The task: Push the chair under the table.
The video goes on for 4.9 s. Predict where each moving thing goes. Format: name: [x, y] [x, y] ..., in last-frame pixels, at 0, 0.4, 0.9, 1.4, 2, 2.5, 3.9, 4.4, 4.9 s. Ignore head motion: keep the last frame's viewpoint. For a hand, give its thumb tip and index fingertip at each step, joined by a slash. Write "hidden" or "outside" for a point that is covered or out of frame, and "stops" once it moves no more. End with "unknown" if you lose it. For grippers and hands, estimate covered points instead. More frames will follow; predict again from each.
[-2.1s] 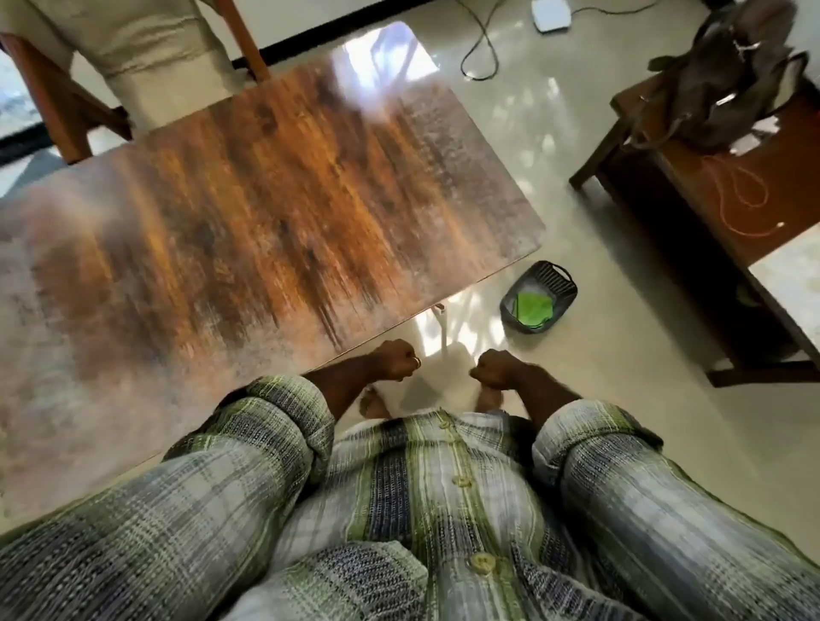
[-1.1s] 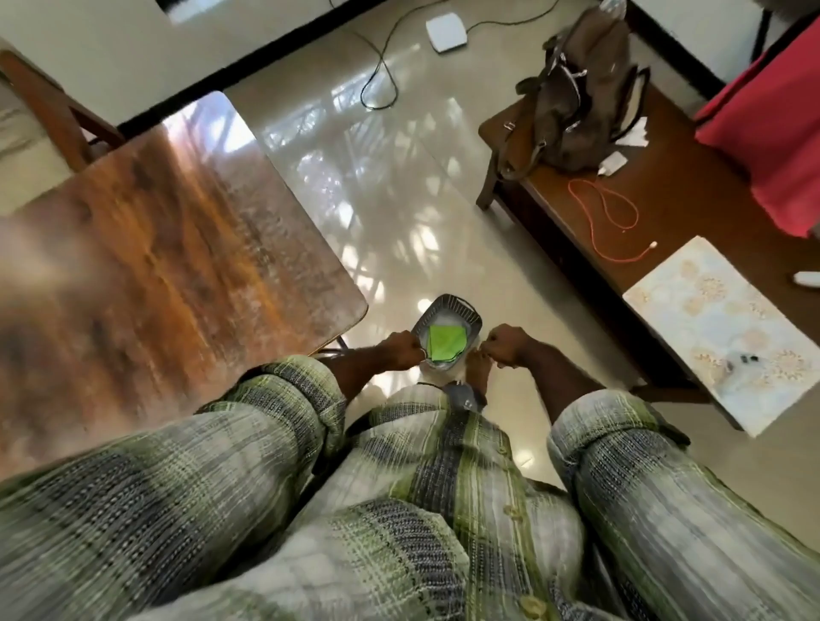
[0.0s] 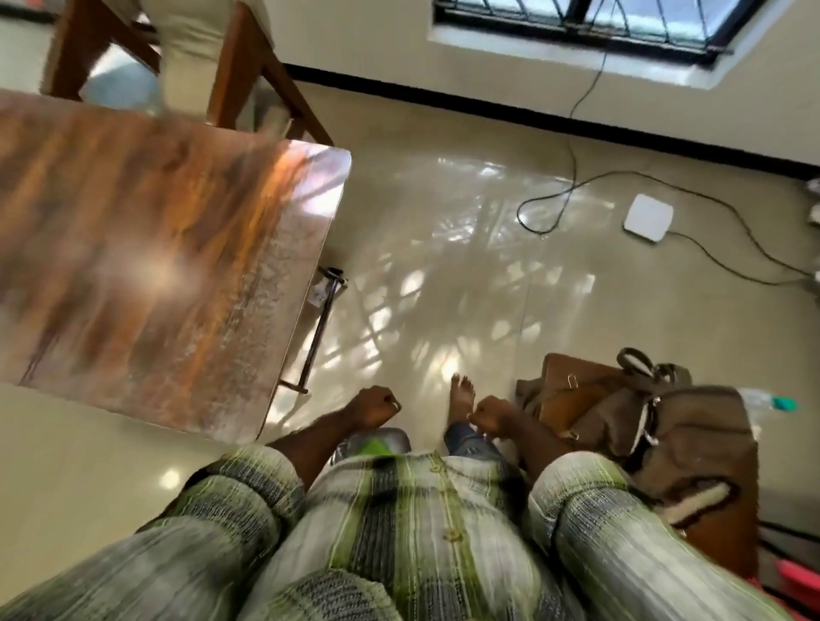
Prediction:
wooden armchair with beige cushions: [179, 64] [179, 64] [179, 64] [179, 64] [179, 64] [179, 64] [192, 59] [190, 50] [195, 59]
left hand: [394, 407]/[393, 410] [423, 326]/[421, 335] [422, 232]/[424, 238] [391, 127]/[394, 134] outside outside outside/[259, 22] outside outside
right hand: [474, 411]/[484, 397] [514, 333]/[526, 341] [485, 222]/[497, 234] [442, 116]/[451, 121] outside outside outside outside outside

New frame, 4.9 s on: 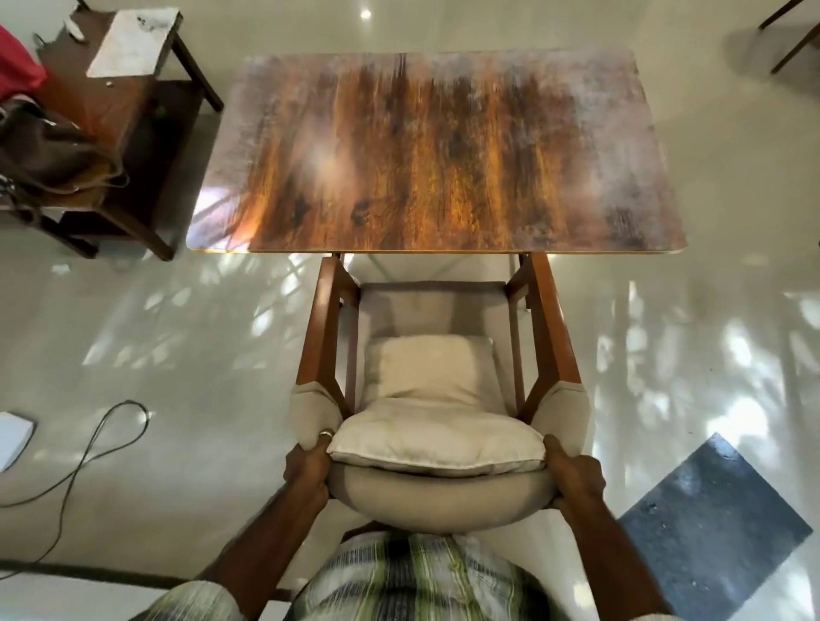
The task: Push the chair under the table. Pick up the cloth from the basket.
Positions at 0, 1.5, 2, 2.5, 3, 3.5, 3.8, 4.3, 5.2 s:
wooden armchair with beige cushions: [436, 391] [409, 365] stops
left hand: [330, 430]/[314, 444] [423, 401]/[400, 387] [539, 380]/[530, 404] [591, 376]/[539, 403] [658, 336]/[644, 333] [712, 254]/[693, 260] [718, 204]/[706, 210] [730, 147]/[717, 159] [667, 37]/[657, 51]
right hand: [541, 439]/[566, 465] [464, 418]/[496, 420] [539, 422]/[522, 424] [668, 435]/[683, 453] [684, 368]/[695, 384] [719, 263]/[724, 278] [743, 221]/[738, 225] [762, 162]/[773, 171] [695, 34]/[702, 44]

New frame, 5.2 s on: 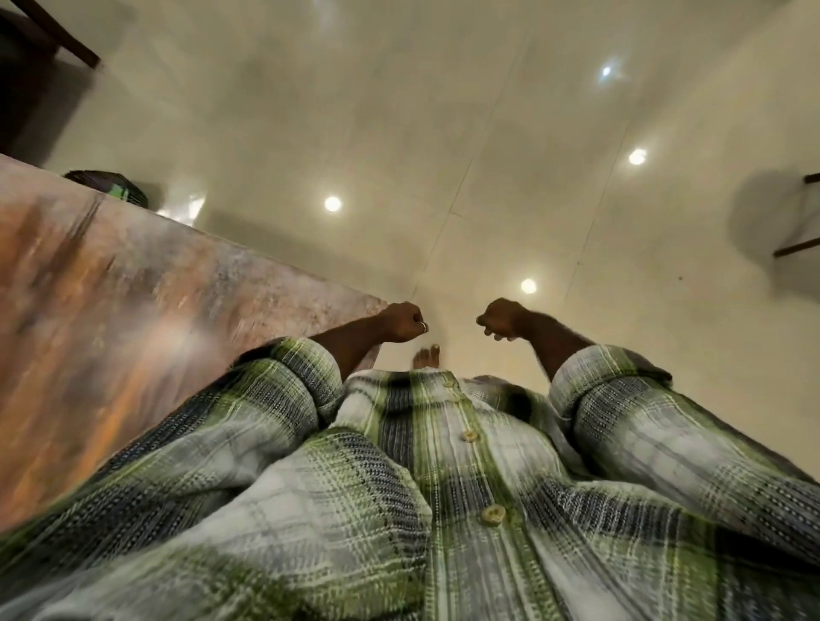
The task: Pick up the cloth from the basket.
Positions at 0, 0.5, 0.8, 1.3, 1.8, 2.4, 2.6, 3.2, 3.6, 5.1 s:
green folded cloth: [118, 192] [118, 192] [118, 192] [118, 192] [118, 192] [118, 192] [118, 192] [118, 192] [109, 200] outside
left hand: [424, 328]/[415, 333] [420, 224]/[412, 234] [403, 194]/[400, 204] [361, 156]/[361, 170] [247, 93]/[246, 109] [78, 46]/[67, 77] [25, 35]/[17, 67] outside [85, 177]/[81, 180] outside
right hand: [483, 326]/[491, 340] [468, 210]/[484, 223] [467, 174]/[485, 182] [400, 112]/[418, 114] [287, 48]/[303, 49] [109, 18]/[117, 14] [46, 9]/[53, 9] outside/[4, 92] [79, 166]/[85, 169] outside

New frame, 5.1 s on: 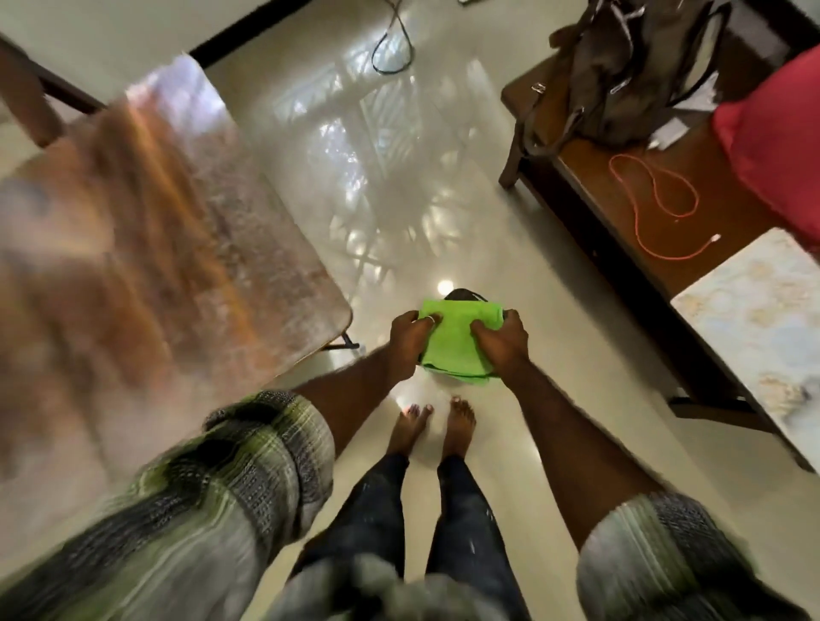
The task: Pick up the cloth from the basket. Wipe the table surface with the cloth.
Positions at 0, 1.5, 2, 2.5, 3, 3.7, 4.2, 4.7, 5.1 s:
green folded cloth: [459, 338] [297, 374] [324, 325] [330, 316] [333, 318] [350, 305] [299, 332] [267, 355] [349, 304]
left hand: [438, 321]/[436, 322] [192, 404]/[201, 396] [249, 339]/[253, 328] [222, 333]/[214, 323] [174, 355]/[143, 333] [180, 356]/[143, 333] [172, 356]/[146, 333] [164, 360]/[150, 336] [122, 380]/[100, 359]
right hand: [471, 325]/[492, 320] [248, 368]/[255, 363] [284, 298]/[305, 306] [291, 290]/[312, 269] [254, 315]/[275, 275] [264, 307]/[288, 263] [205, 343]/[234, 293] [176, 366]/[195, 321] [261, 304]/[285, 265]

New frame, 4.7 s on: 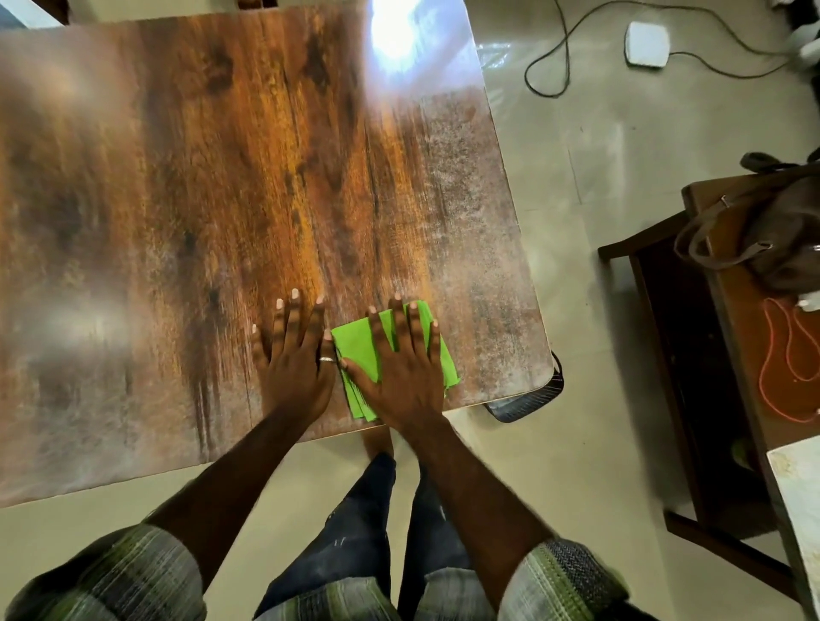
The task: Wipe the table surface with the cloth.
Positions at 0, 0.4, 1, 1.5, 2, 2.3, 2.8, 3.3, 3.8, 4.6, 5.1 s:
green folded cloth: [392, 359] [500, 340] [354, 327] [430, 302] [467, 297] [355, 304] [431, 282] [440, 274] [339, 292] [402, 246] [345, 248]
left hand: [327, 341]/[313, 303] [272, 346]/[248, 307] [261, 345]/[249, 309] [263, 345]/[250, 309] [262, 344]/[249, 309] [262, 344]/[249, 309] [264, 345]/[249, 309] [263, 344]/[250, 310] [263, 344]/[250, 310] [250, 280]/[236, 244] [236, 253]/[224, 218]
right hand: [349, 358]/[378, 309] [466, 325]/[501, 291] [309, 327]/[340, 279] [391, 293]/[423, 252] [431, 281]/[468, 249] [308, 303]/[342, 254] [389, 275]/[422, 233] [394, 265]/[436, 225] [292, 294]/[328, 241] [352, 237]/[395, 195] [298, 247]/[333, 198]

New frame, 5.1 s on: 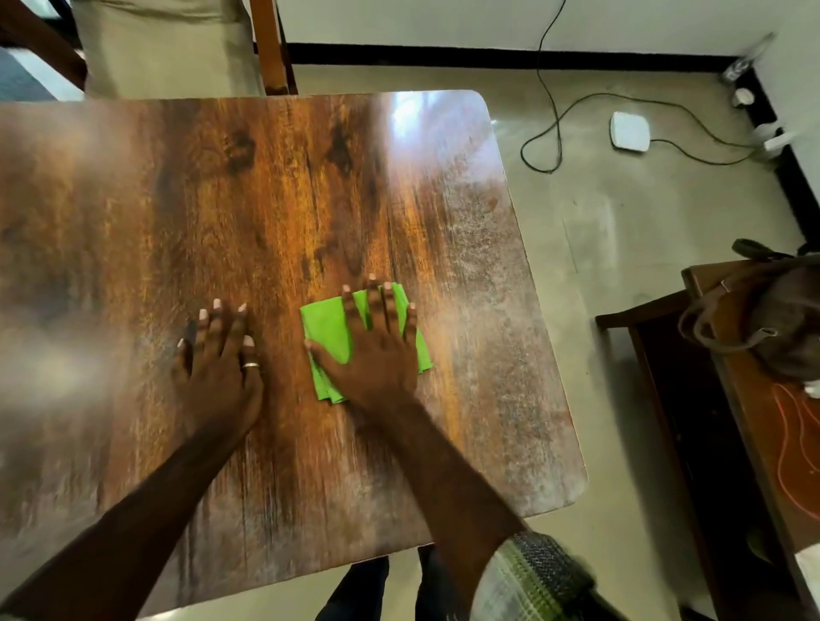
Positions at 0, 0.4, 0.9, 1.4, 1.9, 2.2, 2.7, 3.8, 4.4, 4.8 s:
green folded cloth: [364, 342] [502, 322] [486, 211] [500, 277] [401, 290] [296, 308] [488, 283] [499, 295] [479, 201] [428, 205]
left hand: [244, 347]/[234, 307] [246, 348]/[234, 309] [247, 344]/[233, 307] [244, 346]/[233, 309] [243, 346]/[233, 311] [240, 352]/[225, 314] [243, 350]/[227, 313] [223, 291]/[215, 254] stops
right hand: [314, 342]/[353, 288] [464, 311]/[500, 272] [446, 200]/[477, 169] [462, 267]/[496, 232] [351, 282]/[394, 240] [245, 311]/[283, 262] [451, 271]/[486, 234] [464, 284]/[497, 248] [443, 192]/[473, 161] [386, 195]/[422, 162]

